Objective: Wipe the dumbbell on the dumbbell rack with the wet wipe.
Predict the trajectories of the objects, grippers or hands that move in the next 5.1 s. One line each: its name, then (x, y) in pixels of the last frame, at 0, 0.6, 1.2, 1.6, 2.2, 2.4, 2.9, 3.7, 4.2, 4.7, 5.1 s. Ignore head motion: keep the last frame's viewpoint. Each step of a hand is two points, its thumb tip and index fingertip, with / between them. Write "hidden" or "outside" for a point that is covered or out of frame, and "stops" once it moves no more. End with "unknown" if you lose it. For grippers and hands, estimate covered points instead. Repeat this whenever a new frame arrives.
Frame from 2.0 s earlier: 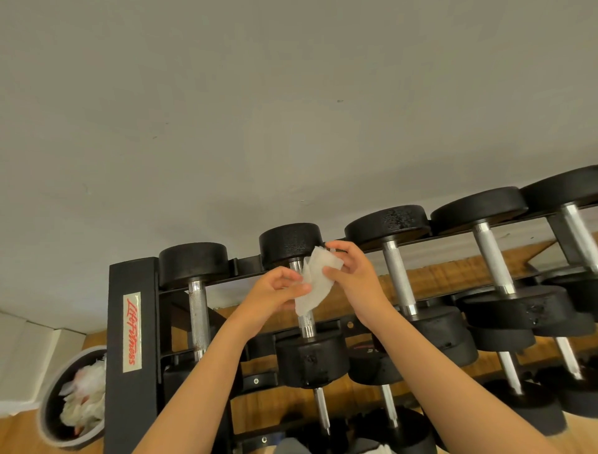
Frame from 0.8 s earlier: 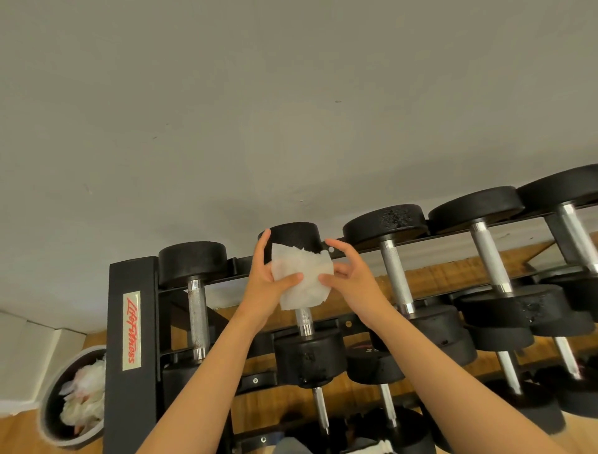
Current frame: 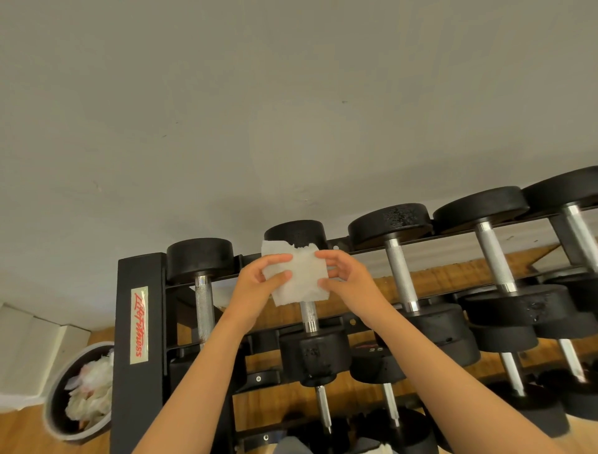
white wet wipe: (298, 273) (299, 280) (290, 293) (289, 286) (277, 273) (289, 268) (291, 267) (291, 277) (296, 300) (293, 292) (293, 277)
left hand: (290, 271)/(290, 254) (296, 280)/(296, 269) (288, 284)/(276, 280) (291, 273)/(291, 269) (278, 273)/(275, 273) (295, 270)/(295, 269) (295, 270)/(295, 265) (295, 277)/(296, 272) (297, 300)/(297, 297) (297, 284)/(298, 281) (295, 280)/(295, 277)
right hand: (318, 277)/(315, 254) (315, 280)/(313, 269) (301, 283)/(307, 279) (288, 285)/(287, 276) (301, 317)/(304, 312) (310, 313)/(309, 313) (313, 313)/(315, 310) (320, 318)/(317, 316) stops

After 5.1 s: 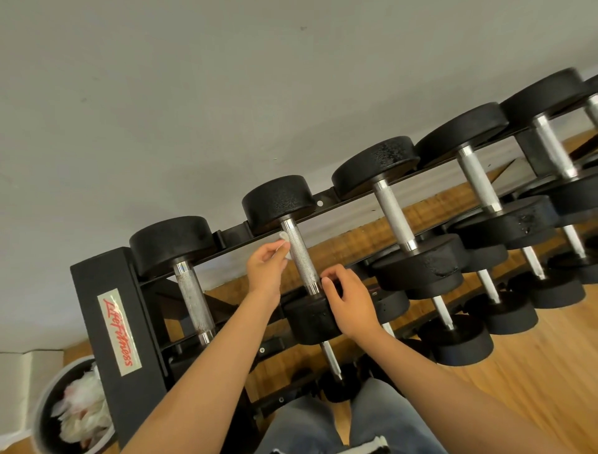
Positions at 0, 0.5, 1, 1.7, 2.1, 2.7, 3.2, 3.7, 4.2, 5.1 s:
white wet wipe: (284, 242) (283, 235) (282, 230) (290, 239) (284, 229) (285, 245) (293, 264) (292, 262) (290, 241) (301, 278)
left hand: (287, 245)/(287, 241) (284, 240)/(284, 238) (282, 232)/(285, 231) (295, 243)/(297, 240) (287, 229)/(292, 229) (286, 246)/(289, 243) (298, 264)/(301, 262) (296, 260)/(300, 259) (293, 240)/(298, 240) (309, 283)/(312, 279)

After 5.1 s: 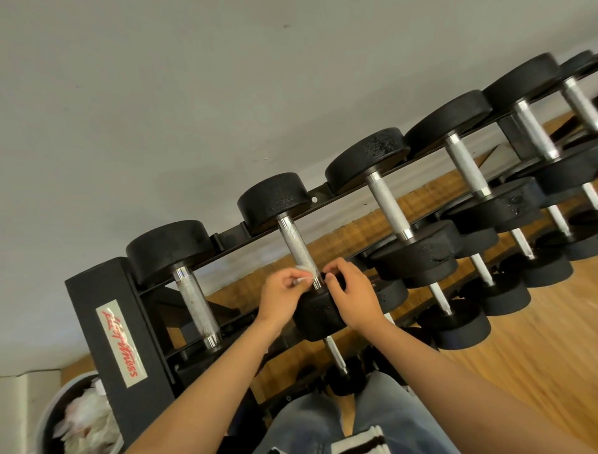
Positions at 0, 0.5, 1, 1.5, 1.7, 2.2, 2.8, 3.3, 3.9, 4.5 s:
white wet wipe: (303, 274) (301, 274) (301, 275) (304, 273) (288, 247) (283, 224) (314, 266) (325, 237) (319, 261) (322, 267)
left hand: (311, 278)/(314, 275) (308, 278)/(313, 276) (308, 277)/(315, 276) (311, 278)/(314, 275) (295, 247)/(298, 243) (287, 227)/(288, 223) (315, 263)/(321, 263) (307, 259)/(297, 253) (301, 262)/(296, 260) (302, 271)/(299, 267)
right hand: (325, 274)/(322, 275) (326, 274)/(321, 274) (326, 273)/(322, 275) (325, 273)/(322, 274) (325, 274)/(322, 275) (325, 273)/(322, 275) (310, 267)/(304, 242) (331, 232)/(331, 233) (318, 266)/(319, 268) (324, 276)/(325, 277)

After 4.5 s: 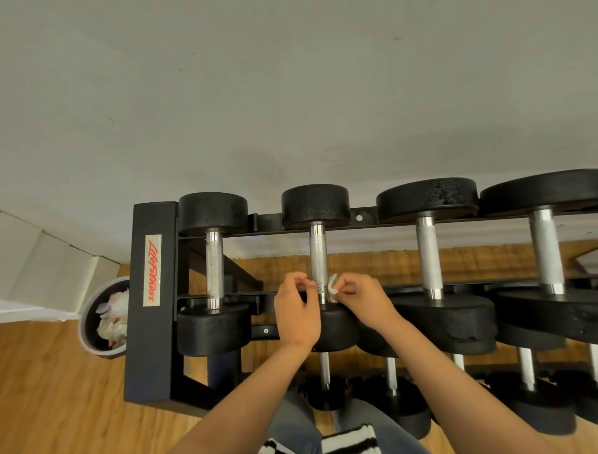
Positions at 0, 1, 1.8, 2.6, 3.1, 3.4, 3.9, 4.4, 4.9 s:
white wet wipe: (333, 286) (322, 279) (320, 274) (318, 259) (321, 241) (325, 240) (329, 240) (326, 247) (327, 250)
left hand: (311, 281)/(310, 276) (306, 286)/(308, 277) (310, 287)/(311, 278) (309, 286)/(311, 279) (308, 286)/(312, 281) (307, 287)/(315, 285) stops
right hand: (331, 295)/(331, 296) (321, 280)/(317, 277) (318, 276)/(316, 273) (318, 250)/(317, 244) (326, 232)/(322, 227) (328, 241)/(324, 234) (329, 235)/(325, 237) (328, 245)/(320, 247) (326, 245)/(319, 245)

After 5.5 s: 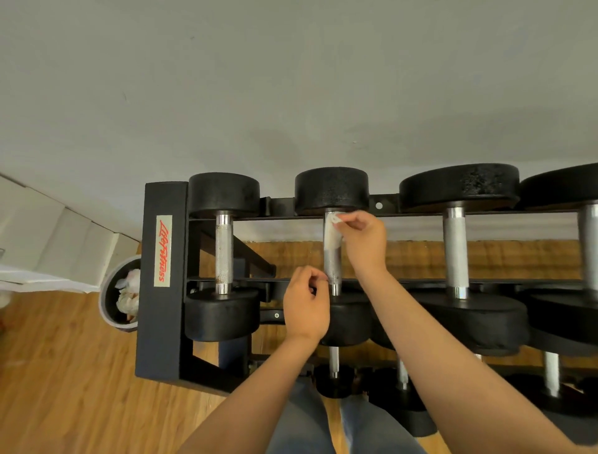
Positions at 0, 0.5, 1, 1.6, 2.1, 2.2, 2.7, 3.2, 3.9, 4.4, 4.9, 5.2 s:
white wet wipe: (335, 228) (335, 261) (334, 283) (351, 315) (351, 310) (353, 311) (346, 312) (354, 322) (371, 305) (375, 304) (373, 309) (370, 300)
left hand: (319, 277)/(329, 281) (312, 275)/(314, 269) (313, 275)/(317, 272) (316, 279)/(323, 280) (316, 279)/(327, 284) (316, 280)/(327, 284) (310, 281)/(322, 283) (319, 284)/(319, 282) (318, 287)/(323, 289) stops
right hand: (338, 220)/(336, 218) (337, 260)/(335, 255) (338, 287)/(336, 284) (347, 333)/(345, 317) (348, 327)/(350, 303) (349, 326)/(349, 308) (343, 319)/(343, 308) (351, 331)/(350, 322) (370, 310)/(370, 295) (375, 315)/(368, 300) (374, 320)/(367, 301) (370, 311)/(362, 291)

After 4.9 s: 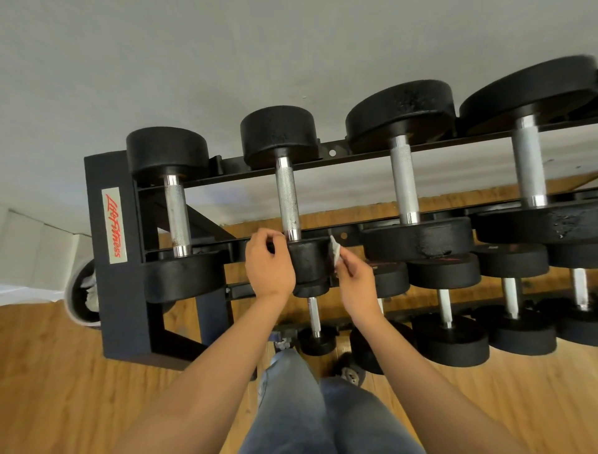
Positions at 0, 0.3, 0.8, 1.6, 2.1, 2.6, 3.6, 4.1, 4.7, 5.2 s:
white wet wipe: (335, 250) (332, 243) (333, 245) (335, 252) (335, 260) (326, 258) (286, 256) (290, 265) (284, 270) (273, 273)
left hand: (275, 235)/(283, 240) (276, 235)/(283, 239) (277, 234)/(284, 239) (278, 235)/(284, 239) (278, 235)/(285, 239) (275, 234)/(285, 237) (266, 267)/(269, 238) (285, 273)/(294, 255) (276, 279)/(284, 272) (268, 282)/(272, 275)
right hand: (336, 260)/(328, 244) (332, 253)/(323, 236) (332, 255)/(323, 240) (333, 258)/(321, 246) (337, 266)/(325, 254) (329, 268)/(328, 248) (291, 273)/(283, 256) (295, 285)/(294, 250) (290, 283)/(294, 237) (290, 283)/(295, 237)

